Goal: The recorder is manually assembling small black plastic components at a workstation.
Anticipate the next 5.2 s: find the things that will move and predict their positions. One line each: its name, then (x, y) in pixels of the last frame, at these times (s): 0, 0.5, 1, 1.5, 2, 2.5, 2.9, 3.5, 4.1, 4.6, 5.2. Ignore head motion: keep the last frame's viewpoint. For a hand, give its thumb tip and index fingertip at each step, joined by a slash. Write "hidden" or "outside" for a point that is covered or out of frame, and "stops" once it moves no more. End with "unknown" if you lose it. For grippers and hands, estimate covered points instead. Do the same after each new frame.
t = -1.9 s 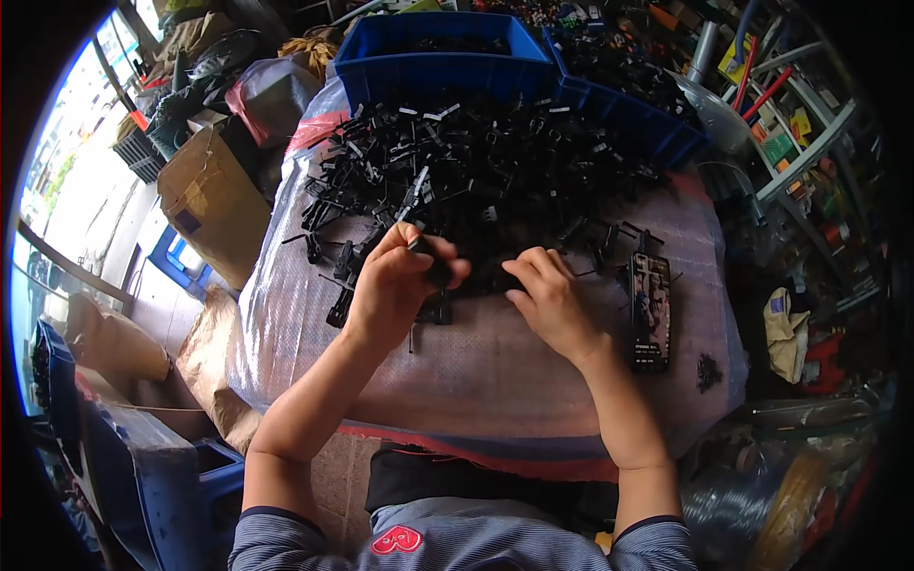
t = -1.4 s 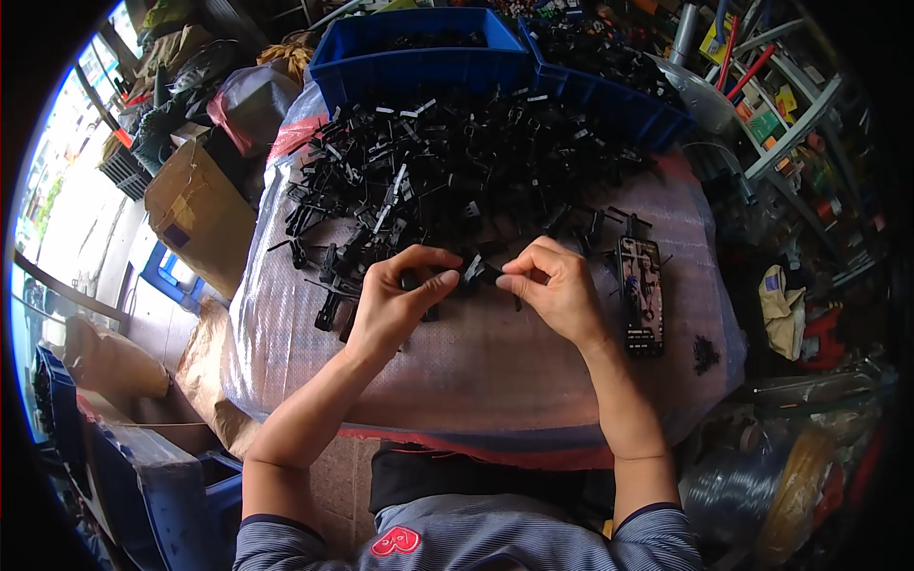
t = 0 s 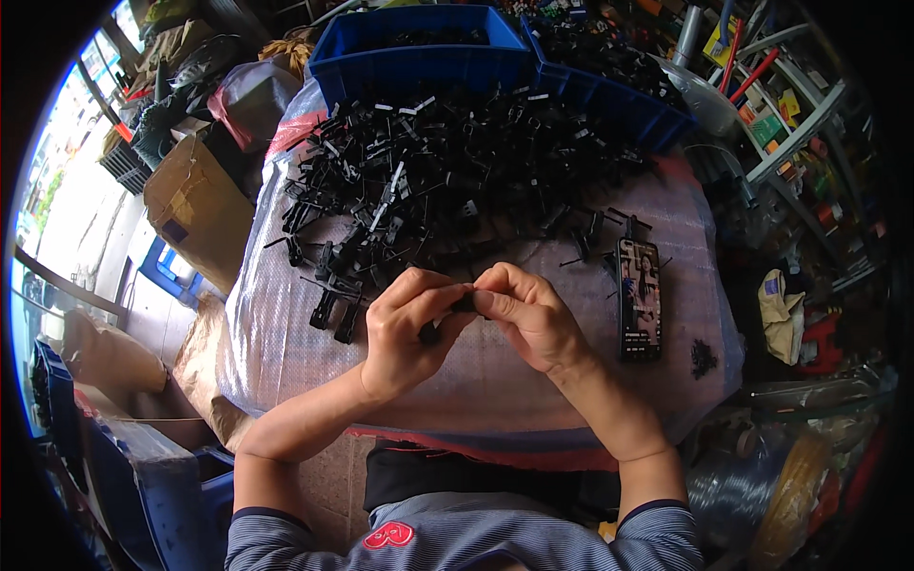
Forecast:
black plastic clip with thin pin: (466, 300) (470, 292) (418, 261) (410, 281) hidden hidden hidden hidden hidden hidden hidden
black plastic clip with thin pin: hidden hidden (516, 289) (512, 299) (482, 284) (472, 297) (461, 278) (461, 290) (400, 267) hidden hidden
black plastic clip with thin pin: hidden hidden hidden hidden hidden hidden hidden hidden (438, 286) (457, 270) (489, 294)
left hand: (466, 313)/(464, 286) (462, 286)/(459, 288) (432, 270)/(424, 268) (430, 274)/(437, 253) (467, 295)/(457, 286) (465, 311)/(463, 293) (445, 278)/(441, 276) (472, 302)/(458, 293) (382, 229)/(406, 216) (461, 291)/(457, 275) (482, 308)/(472, 291)
right hand: (481, 294)/(475, 295) (472, 314)/(468, 266) (490, 292)/(484, 247) (500, 306)/(502, 295) (499, 279)/(498, 251) (489, 290)/(471, 285) (472, 329)/(469, 269) (472, 304)/(468, 271) (447, 294)/(436, 264) (468, 302)/(474, 275) (509, 269)/(506, 248)

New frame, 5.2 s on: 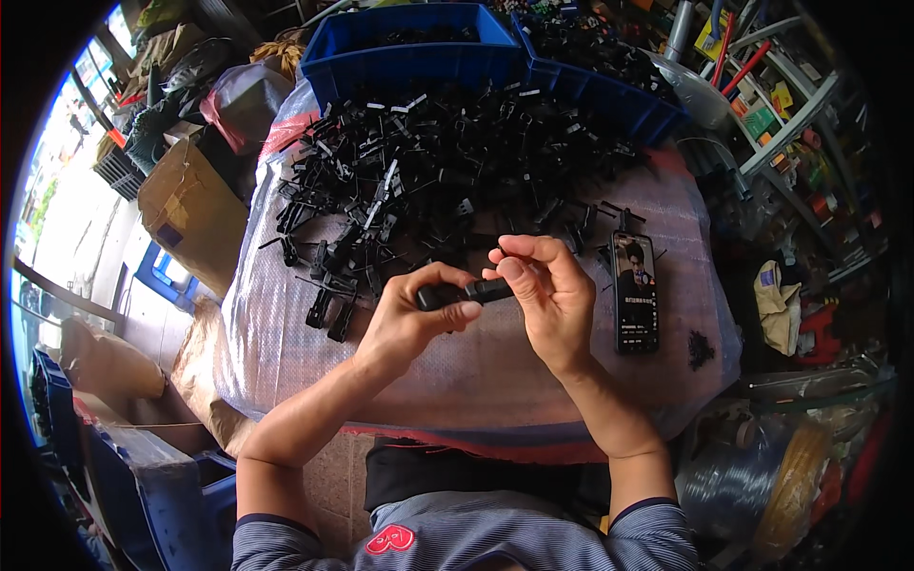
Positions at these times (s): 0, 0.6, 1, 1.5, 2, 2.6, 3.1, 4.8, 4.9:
black plastic clip with thin pin: (486, 290) (463, 290) (462, 278) (456, 282) (454, 282) (415, 251) (415, 284) hidden hidden
black plastic clip with thin pin: hidden hidden hidden hidden hidden (476, 260) (498, 251) (465, 288) (463, 289)
left hand: (479, 304)/(469, 288) (465, 302)/(457, 285) (448, 278)/(435, 278) (452, 280)/(441, 277) (464, 293)/(450, 285) (385, 235)/(392, 229) (410, 256)/(423, 232) (467, 307)/(456, 284) (462, 307)/(454, 283)
right hand: (505, 264)/(502, 243) (481, 286)/(472, 286) (474, 311)/(463, 271) (470, 310)/(460, 256) (464, 293)/(463, 268) (483, 274)/(474, 252) (496, 267)/(493, 238) (482, 286)/(491, 272) (481, 286)/(483, 275)

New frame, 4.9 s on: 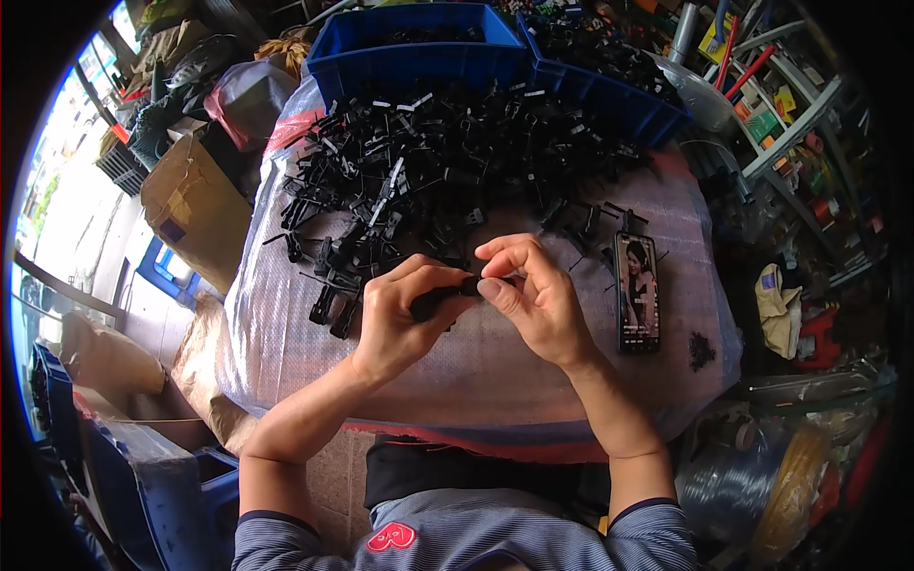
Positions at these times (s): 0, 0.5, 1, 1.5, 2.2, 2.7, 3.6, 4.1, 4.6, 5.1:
black plastic clip with thin pin: (468, 287) (471, 280) (461, 285) (390, 225) hidden hidden hidden hidden hidden hidden
black plastic clip with thin pin: hidden (529, 257) (529, 257) (529, 257) (522, 245) (476, 264) (486, 288) (489, 284) (477, 278) (425, 265)
left hand: (467, 304)/(459, 281) (449, 283)/(442, 277) (464, 298)/(456, 294) (416, 219)/(409, 216) (479, 169)/(478, 154) (465, 267)/(465, 272) (475, 306)/(485, 275) (474, 274)/(479, 286) (479, 288)/(477, 285) (424, 240)/(417, 231)
right hand: (486, 284)/(488, 273) (480, 323)/(470, 263) (481, 306)/(469, 272) (506, 271)/(510, 220) (516, 264)/(520, 230) (511, 263)/(529, 233) (501, 284)/(488, 276) (491, 297)/(488, 246) (486, 296)/(479, 256) (571, 249)/(573, 225)

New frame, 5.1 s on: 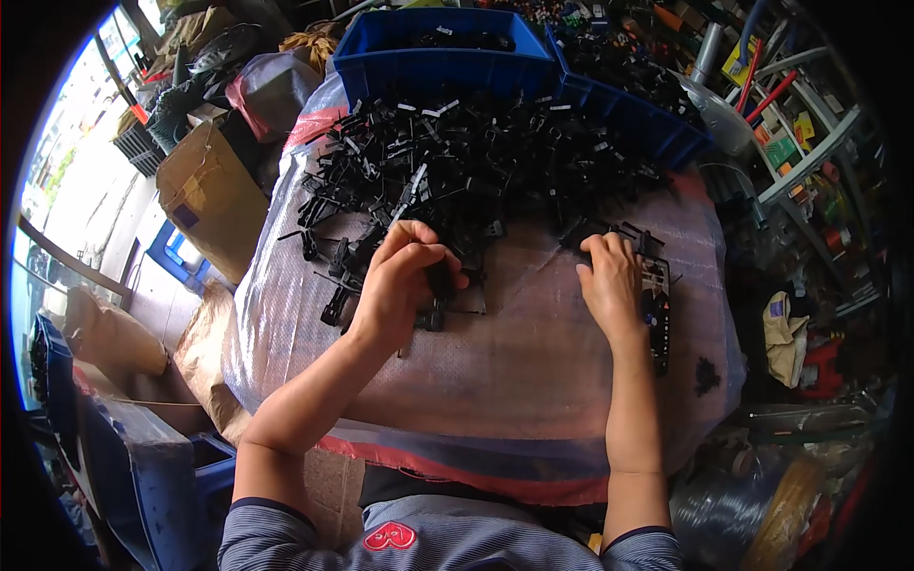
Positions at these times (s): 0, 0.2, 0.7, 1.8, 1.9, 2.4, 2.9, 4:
black plastic clip with thin pin: (440, 278) (429, 305) hidden hidden hidden hidden hidden hidden
black plastic clip with thin pin: (587, 258) (567, 269) (501, 281) (479, 278) (481, 278) (475, 283) (402, 239) hidden
black plastic clip with thin pin: hidden hidden hidden hidden hidden hidden (460, 281) (499, 274)
left hand: (439, 251)/(433, 241) (455, 275)/(466, 255) (476, 283)/(463, 282) (457, 262)/(455, 267) (463, 266)/(461, 271) (479, 287)/(465, 287) (409, 216)/(412, 222) (483, 296)/(485, 264)
right hand: (583, 267)/(587, 243) (568, 277)/(569, 254) (541, 271)/(534, 249) (480, 323)/(485, 267) (482, 321)/(486, 264) (483, 298)/(483, 266) (468, 295)/(463, 254) (521, 269)/(523, 251)

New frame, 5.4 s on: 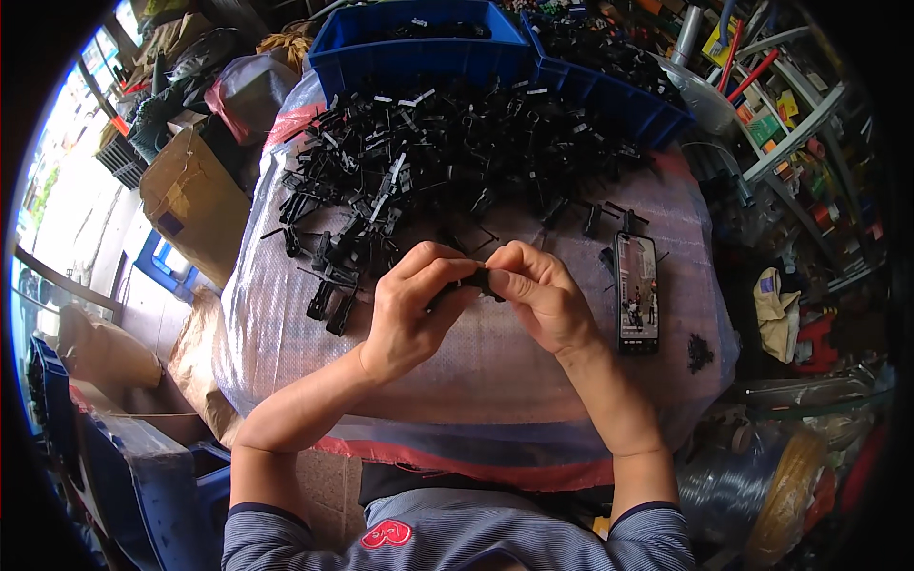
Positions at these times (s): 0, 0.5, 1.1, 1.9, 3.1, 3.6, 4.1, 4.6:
black plastic clip with thin pin: (478, 278) (464, 262) (460, 272) (412, 274) hidden hidden hidden hidden
black plastic clip with thin pin: hidden hidden hidden (487, 261) (475, 277) (467, 273) (455, 267) hidden
black plastic clip with thin pin: hidden hidden (528, 256) (528, 256) (528, 256) (528, 256) (528, 256) (487, 289)
left hand: (467, 292)/(471, 268) (443, 243)/(446, 253) (479, 282)/(461, 276) (434, 245)/(440, 229) (470, 291)/(471, 266) (460, 263)/(458, 271) (465, 277)/(455, 271) (369, 67)/(372, 69)
right hand: (495, 275)/(491, 278) (467, 301)/(471, 243) (470, 284)/(472, 260) (502, 254)/(503, 238) (494, 263)/(482, 268) (476, 288)/(473, 245) (471, 283)/(469, 249) (497, 305)/(494, 288)

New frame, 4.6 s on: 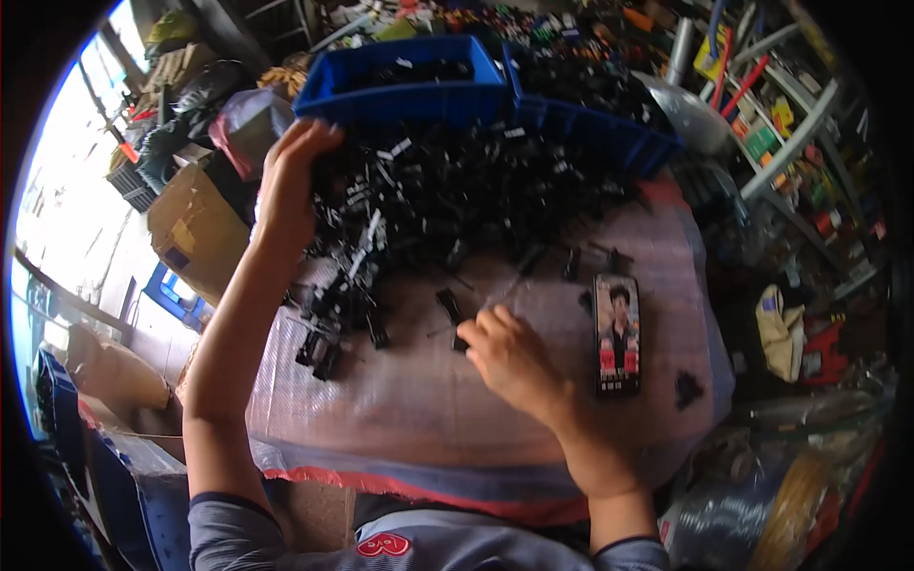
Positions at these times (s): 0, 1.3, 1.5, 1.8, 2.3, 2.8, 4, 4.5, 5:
black plastic clip with thin pin: (463, 337) (451, 334) (448, 339) (432, 332) (435, 341) (428, 342) (367, 333) hidden hidden
black plastic clip with thin pin: (448, 304) (448, 304) (448, 304) (448, 304) (448, 304) (448, 304) (448, 310) (430, 327) (445, 333)
left hand: (336, 128)/(339, 130) (435, 350)/(432, 345) (438, 355)/(433, 349) (430, 349)/(431, 327) (430, 354)/(429, 332) (423, 353)/(424, 333) (371, 297)/(365, 291) (421, 328)/(425, 313) (437, 344)/(433, 325)
right hand: (474, 351)/(469, 336) (480, 309)/(487, 280) (461, 323)/(459, 308) (450, 336)/(446, 329) (448, 335)/(443, 330) (441, 333)/(442, 334) (459, 331)/(447, 297) (461, 324)/(442, 315) (467, 313)/(468, 287)

